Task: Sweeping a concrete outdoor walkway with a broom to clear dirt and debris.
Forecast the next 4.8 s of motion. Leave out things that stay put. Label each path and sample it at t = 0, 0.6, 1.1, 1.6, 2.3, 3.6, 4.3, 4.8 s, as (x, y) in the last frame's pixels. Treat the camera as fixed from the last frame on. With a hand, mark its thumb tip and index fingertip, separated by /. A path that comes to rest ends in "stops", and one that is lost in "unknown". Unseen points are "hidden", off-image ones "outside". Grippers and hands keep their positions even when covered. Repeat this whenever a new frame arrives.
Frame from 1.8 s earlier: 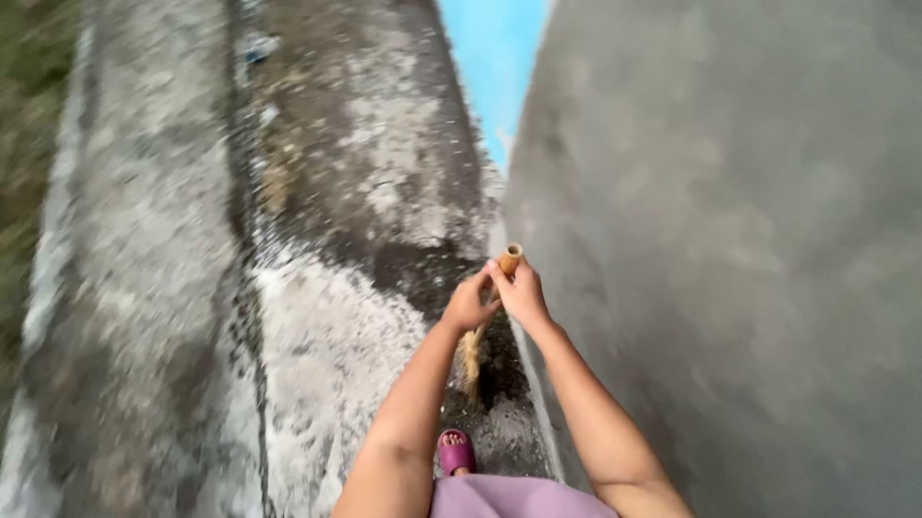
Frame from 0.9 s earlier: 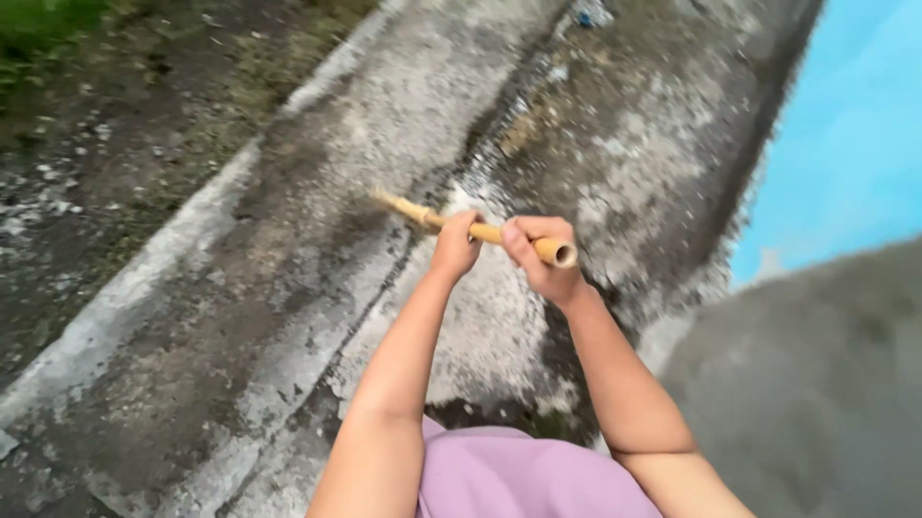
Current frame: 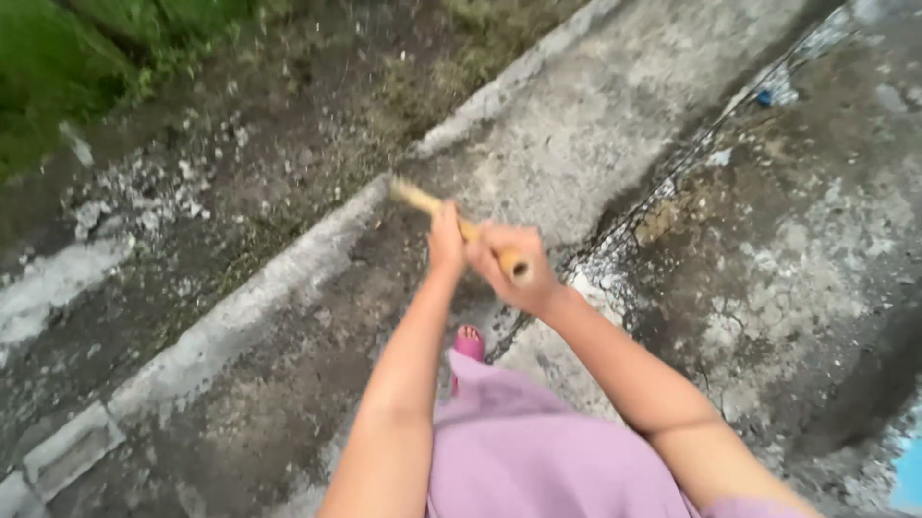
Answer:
bamboo-handled straw broom: (444, 216) (370, 85) (344, 21) outside outside outside outside outside
left hand: (470, 221)/(459, 211) (407, 123)/(404, 113) (383, 82)/(384, 70) (398, 53)/(393, 56) outside outside outside outside
right hand: (475, 248)/(488, 264) (351, 36)/(367, 54) outside outside outside outside outside outside

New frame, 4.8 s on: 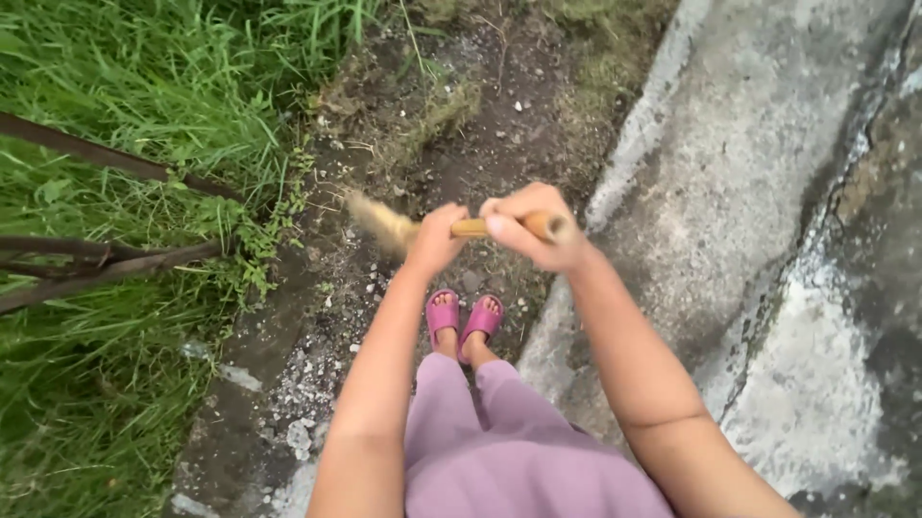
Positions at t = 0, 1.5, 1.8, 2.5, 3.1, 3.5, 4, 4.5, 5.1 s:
bamboo-handled straw broom: (432, 229) (404, 108) (395, 117) (404, 174) (549, 125) (577, 193) (535, 113) (648, 152) (678, 79)
left hand: (472, 229)/(463, 225) (461, 125)/(450, 135) (416, 123)/(411, 117) (453, 170)/(442, 185) (597, 162)/(577, 157) (571, 192)/(575, 205) (548, 145)/(527, 149) (635, 175)/(629, 172) (653, 119)/(644, 119)
right hand: (491, 224)/(505, 241) (491, 139)/(502, 165) (442, 156)/(446, 171) (489, 167)/(495, 186) (714, 142)/(702, 199) (544, 149)/(549, 174) (571, 156)/(581, 191) (597, 143)/(613, 168) (686, 102)/(706, 131)

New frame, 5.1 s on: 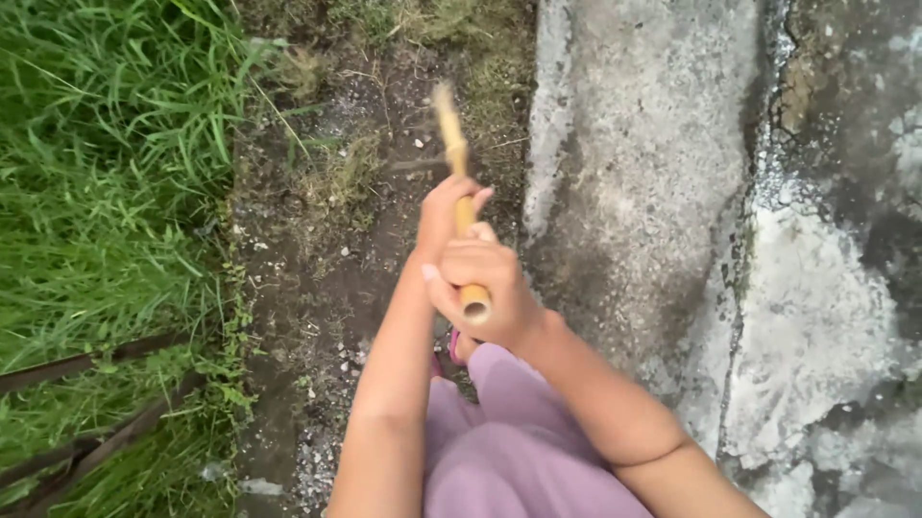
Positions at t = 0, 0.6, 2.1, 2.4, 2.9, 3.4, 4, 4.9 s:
bamboo-handled straw broom: (461, 187) (481, 178) outside (500, 9) outside outside outside (483, 5)
left hand: (483, 194)/(474, 198) (486, 186)/(489, 184) (528, 54)/(520, 47) (528, 60)/(520, 52) (518, 15)/(507, 20) (545, 35)/(543, 32) (546, 32)/(532, 43) (529, 58)/(515, 71)
right hand: (427, 273)/(459, 295) (471, 236)/(500, 255) (502, 59)/(518, 85) (531, 27)/(540, 54) outside (544, 10)/(564, 17) outside (541, 51)/(554, 76)

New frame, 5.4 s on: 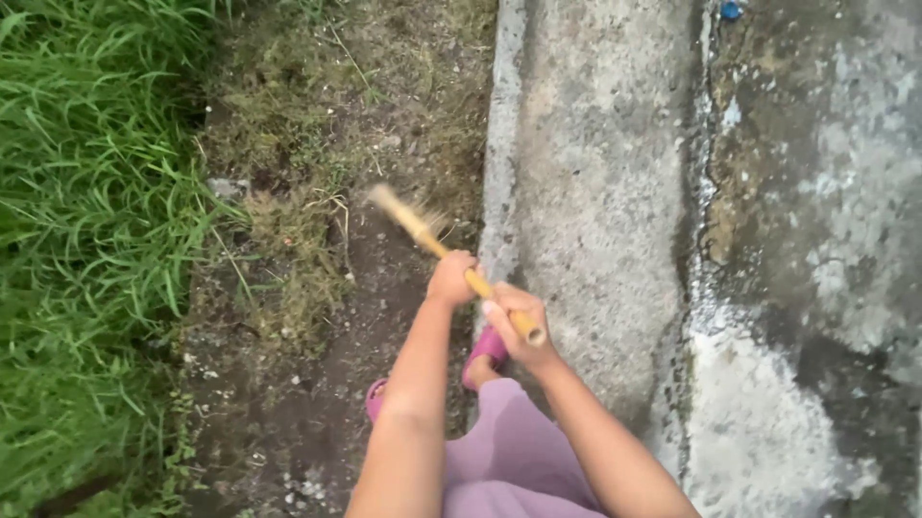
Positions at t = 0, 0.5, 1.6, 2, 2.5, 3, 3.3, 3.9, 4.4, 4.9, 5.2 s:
bamboo-handled straw broom: (445, 256) (515, 124) (502, 27) (451, 107) outside outside outside outside outside outside outside
left hand: (482, 267)/(474, 272) (548, 146)/(531, 152) (524, 76)/(514, 84) (477, 131)/(470, 144) (526, 15)/(508, 25) (520, 45)/(512, 52) (513, 24)/(504, 30) outside outside outside outside
right hand: (486, 310)/(499, 326) (585, 181)/(600, 198) (551, 74)/(567, 77) (511, 96)/(528, 104) (568, 5)/(585, 14) outside outside outside outside outside outside

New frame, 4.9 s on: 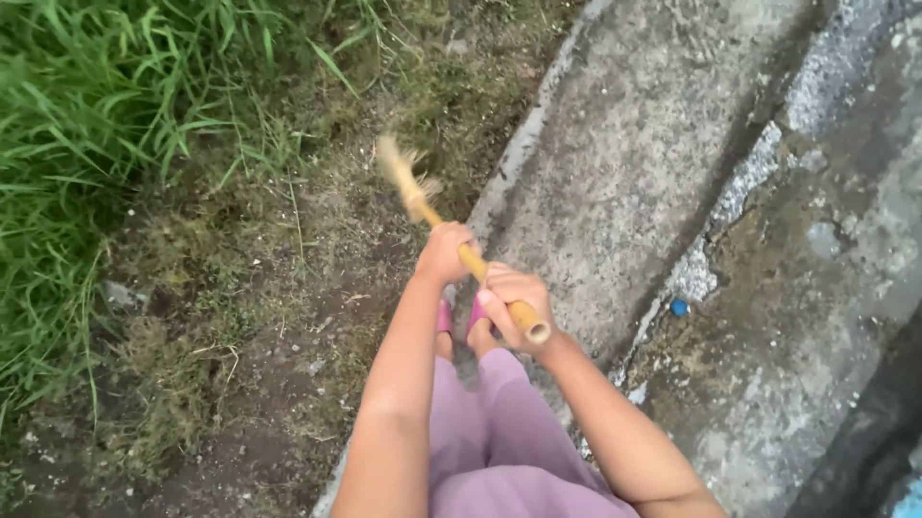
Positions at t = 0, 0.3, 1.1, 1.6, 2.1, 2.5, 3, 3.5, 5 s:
bamboo-handled straw broom: (442, 230) (444, 227) (404, 255) (478, 228) (375, 293) (439, 223) (503, 133) (426, 169) (524, 17)
left hand: (478, 248)/(467, 252) (491, 250)/(483, 255) (456, 262)/(449, 267) (515, 246)/(500, 255) (422, 298)/(415, 299) (476, 235)/(465, 245) (524, 167)/(518, 171) (451, 183)/(445, 195) (536, 79)/(533, 76)
right hand: (481, 293)/(497, 314) (529, 317)/(549, 336) (485, 317)/(509, 332) (492, 357)/(517, 372) (453, 336)/(464, 358) (485, 348)/(508, 362) (511, 223)/(528, 228) (479, 237)/(504, 240) (534, 110)/(557, 116)

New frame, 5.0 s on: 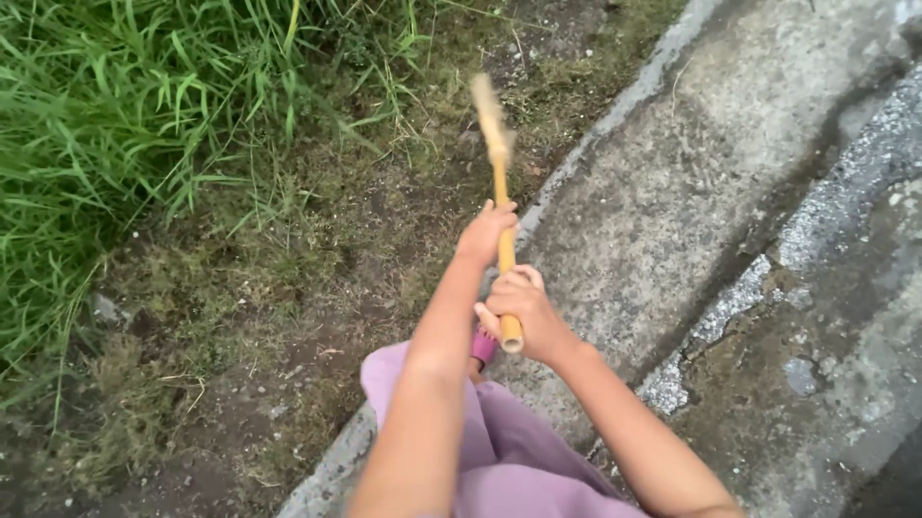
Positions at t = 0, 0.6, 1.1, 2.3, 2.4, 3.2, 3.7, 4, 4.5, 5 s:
bamboo-handled straw broom: (501, 199) (416, 223) (597, 95) (651, 17) (666, 25) (524, 69) outside outside outside outside
left hand: (515, 229)/(514, 224) (442, 240)/(433, 233) (602, 133)/(590, 139) (655, 68)/(641, 84) (665, 77)/(655, 87) (546, 103)/(528, 119) outside (743, 6)/(734, 8) (697, 2)/(686, 7) outside
right hand: (478, 317)/(497, 328) (468, 251)/(474, 261) (678, 148)/(691, 169) (769, 56)/(806, 65) (738, 83)/(774, 86) (692, 40)/(706, 68) outside outside outside outside

